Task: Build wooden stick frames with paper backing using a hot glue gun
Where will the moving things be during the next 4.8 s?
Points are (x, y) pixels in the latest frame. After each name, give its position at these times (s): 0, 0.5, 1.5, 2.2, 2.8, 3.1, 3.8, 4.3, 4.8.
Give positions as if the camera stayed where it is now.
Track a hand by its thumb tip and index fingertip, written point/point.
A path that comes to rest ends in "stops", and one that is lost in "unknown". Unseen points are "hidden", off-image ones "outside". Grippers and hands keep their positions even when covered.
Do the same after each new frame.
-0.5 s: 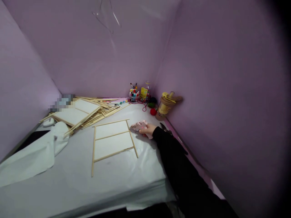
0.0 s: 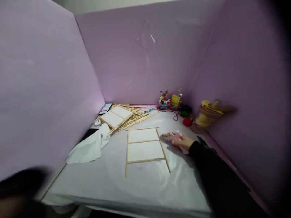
right hand: (170, 141)/(169, 141) (170, 142)/(165, 138) stops

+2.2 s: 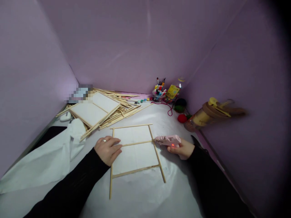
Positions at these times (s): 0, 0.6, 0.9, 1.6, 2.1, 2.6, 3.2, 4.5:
right hand: (168, 150)/(159, 140) (169, 151)/(161, 141) (169, 152)/(160, 141) (169, 152)/(160, 142) (169, 152)/(160, 142) (169, 151)/(160, 141) (169, 149)/(160, 139) (166, 157)/(154, 146)

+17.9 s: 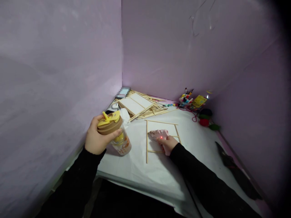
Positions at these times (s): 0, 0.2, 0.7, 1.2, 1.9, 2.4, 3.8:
clear water bottle with brown and yellow lid: (116, 134) (118, 135) (122, 142) (123, 144) (126, 148) (125, 145) (126, 145)
left hand: (120, 129)/(107, 117) (122, 132)/(109, 117) (126, 149)/(121, 124) unknown

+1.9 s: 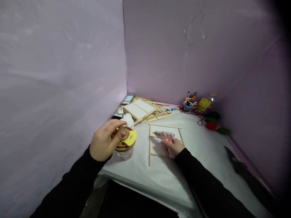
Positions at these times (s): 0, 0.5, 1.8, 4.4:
left hand: (124, 131)/(126, 126) (122, 135)/(126, 126) (125, 133)/(127, 129) (128, 161)/(116, 123)

